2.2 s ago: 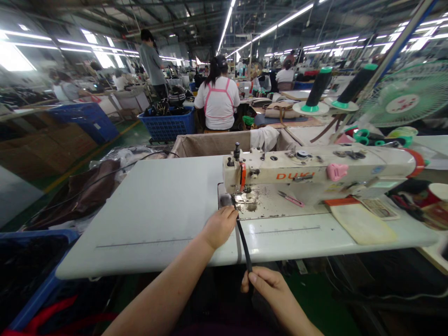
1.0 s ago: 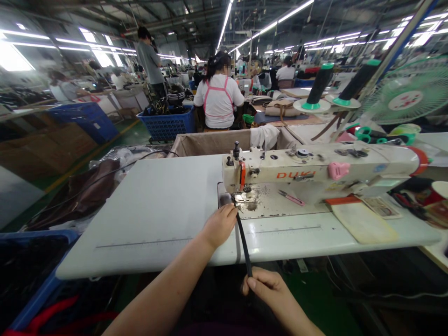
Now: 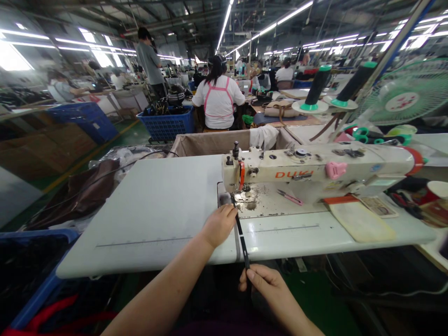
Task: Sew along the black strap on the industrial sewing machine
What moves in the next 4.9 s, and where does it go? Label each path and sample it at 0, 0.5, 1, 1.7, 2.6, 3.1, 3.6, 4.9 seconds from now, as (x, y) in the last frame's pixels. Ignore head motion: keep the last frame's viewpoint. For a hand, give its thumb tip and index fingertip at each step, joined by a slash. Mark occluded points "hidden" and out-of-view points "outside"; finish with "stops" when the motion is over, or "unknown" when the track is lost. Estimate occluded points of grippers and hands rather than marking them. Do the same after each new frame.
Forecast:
long black strap: (243, 243) (243, 243) (244, 243) (242, 241) (242, 233) (241, 227) (243, 237) (241, 241)

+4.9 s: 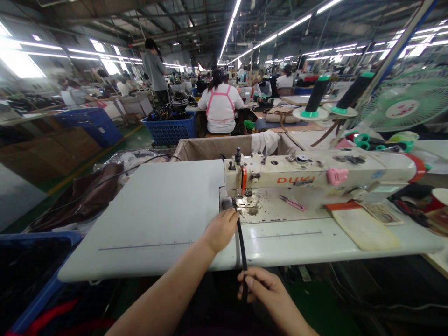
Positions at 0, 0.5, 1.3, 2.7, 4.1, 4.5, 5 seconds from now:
right hand: (244, 275)/(238, 281) (246, 275)/(243, 294) (247, 276)/(244, 296) (244, 275)/(238, 276) (247, 276)/(245, 298) (248, 277)/(245, 299) (246, 284)/(248, 300)

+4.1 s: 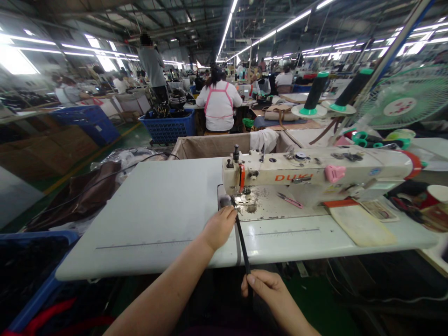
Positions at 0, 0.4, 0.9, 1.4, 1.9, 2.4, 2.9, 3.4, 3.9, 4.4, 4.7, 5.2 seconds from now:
right hand: (246, 273)/(243, 294) (246, 273)/(244, 295) (244, 280)/(246, 296) (246, 272)/(241, 287) (246, 273)/(242, 291) (246, 275)/(242, 293) (246, 274)/(243, 293) (246, 275)/(242, 291) (245, 278)/(244, 292) (244, 263)/(239, 267) (245, 266)/(240, 277) (246, 269)/(242, 284)

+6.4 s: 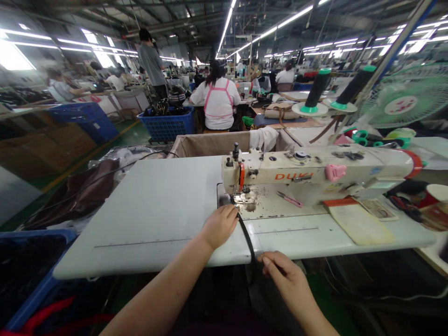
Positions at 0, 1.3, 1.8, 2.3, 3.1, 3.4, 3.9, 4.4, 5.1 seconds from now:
long black strap: (250, 244) (241, 243) (241, 246) (239, 225) (245, 244) (245, 243) (242, 240) stops
left hand: (238, 218)/(239, 211) (231, 219)/(240, 213) (246, 218)/(250, 210) (255, 231)/(256, 237) (301, 296)/(301, 315) (274, 282)/(278, 306) (269, 270)/(269, 267) (267, 265)/(257, 264) (281, 317)/(292, 327)
right hand: (264, 256)/(260, 260) outside unknown

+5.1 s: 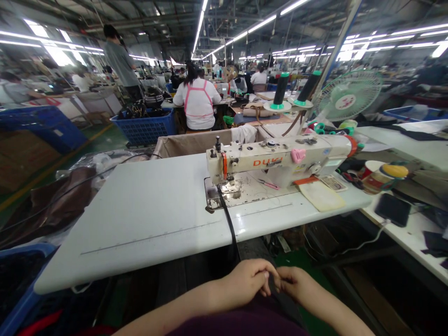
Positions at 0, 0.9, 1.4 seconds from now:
left hand: (267, 276)/(276, 281) (259, 272)/(267, 266) (246, 237)/(249, 234)
right hand: (275, 283)/(280, 292) (284, 275)/(286, 282) (303, 311)/outside

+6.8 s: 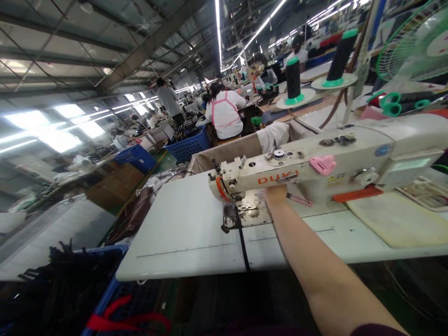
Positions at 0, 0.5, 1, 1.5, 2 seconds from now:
long black strap: (243, 245) (243, 245) (243, 245) (243, 245) (229, 235)
right hand: (264, 179)/(260, 171) (274, 176)/(275, 170) (268, 197)/(264, 195) (225, 253)/(220, 240) (194, 263)/(201, 277)

